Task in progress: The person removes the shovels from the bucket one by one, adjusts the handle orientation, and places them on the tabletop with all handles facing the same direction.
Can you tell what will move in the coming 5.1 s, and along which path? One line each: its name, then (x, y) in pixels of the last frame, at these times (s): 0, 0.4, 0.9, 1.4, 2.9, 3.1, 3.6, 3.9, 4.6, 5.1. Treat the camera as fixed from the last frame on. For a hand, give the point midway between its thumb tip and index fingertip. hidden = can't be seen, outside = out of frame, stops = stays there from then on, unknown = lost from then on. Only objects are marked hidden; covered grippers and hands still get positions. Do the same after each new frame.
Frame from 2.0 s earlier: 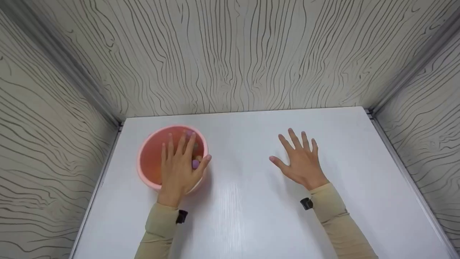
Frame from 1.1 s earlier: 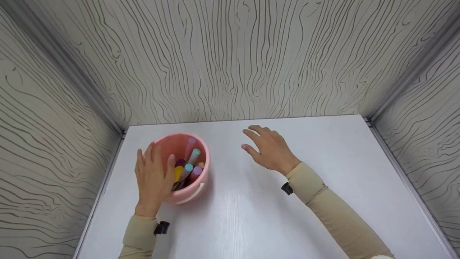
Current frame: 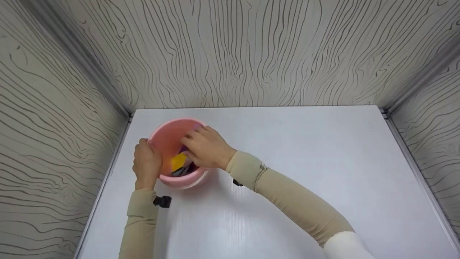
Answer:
light blue pointed shovel: hidden hidden hidden hidden (175, 168) (175, 169) (176, 163) (177, 154) (184, 136) (200, 129)
right hand: (191, 154) (187, 165) (191, 168) (189, 168) (188, 165) (188, 165) (189, 160) (192, 159) (195, 150) (212, 142)

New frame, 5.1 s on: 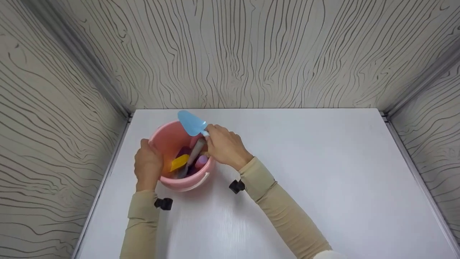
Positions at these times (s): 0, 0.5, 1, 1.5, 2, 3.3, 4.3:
light blue pointed shovel: (201, 130) (219, 124) (231, 124) (235, 132) (237, 141) (234, 152) (233, 156)
right hand: (213, 143) (228, 136) (238, 137) (240, 144) (242, 153) (239, 167) (237, 169)

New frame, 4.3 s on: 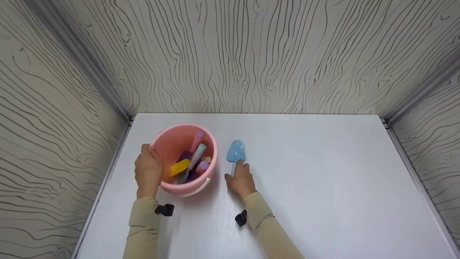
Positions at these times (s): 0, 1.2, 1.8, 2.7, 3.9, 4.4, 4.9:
purple shovel with pink handle: (193, 147) (193, 147) (193, 147) (182, 156) (183, 149) (182, 139) (195, 135)
right hand: (238, 174) (227, 133) (195, 144) (199, 158) (197, 146) (197, 142) (205, 143)

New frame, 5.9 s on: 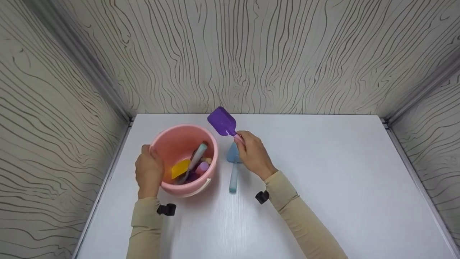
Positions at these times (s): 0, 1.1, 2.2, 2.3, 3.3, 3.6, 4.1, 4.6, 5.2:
purple shovel with pink handle: (233, 133) (256, 156) (257, 162) (256, 163) (256, 163) (257, 157) stops
right hand: (241, 143) (263, 167) (265, 172) (264, 171) (263, 170) (253, 153) (221, 130) (195, 143) (194, 165)

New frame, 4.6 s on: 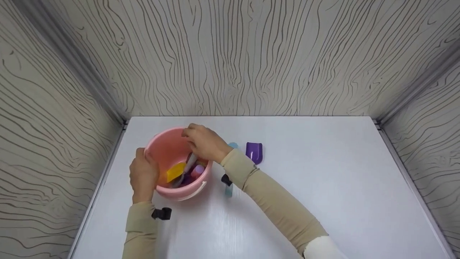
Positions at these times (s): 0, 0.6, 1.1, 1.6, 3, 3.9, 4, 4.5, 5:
yellow shovel with wooden handle: (177, 170) (177, 170) (177, 170) (176, 170) (178, 154) (190, 143) (195, 140) (225, 133) (245, 137)
right hand: (190, 146) (189, 168) (195, 172) (194, 172) (192, 158) (198, 152) (203, 151) (233, 146) (252, 150)

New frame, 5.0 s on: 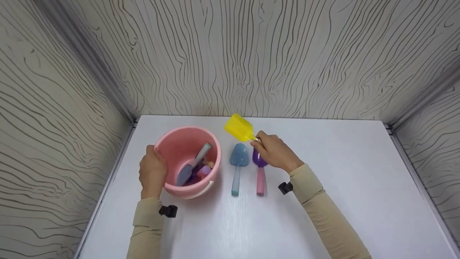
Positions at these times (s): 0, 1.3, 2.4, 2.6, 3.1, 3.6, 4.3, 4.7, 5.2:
yellow shovel with wooden handle: (252, 137) (280, 156) (286, 166) (287, 167) (285, 166) stops
right hand: (259, 151) (285, 165) (293, 175) (293, 175) (291, 175) (288, 177) (288, 182) (288, 183) (287, 178)

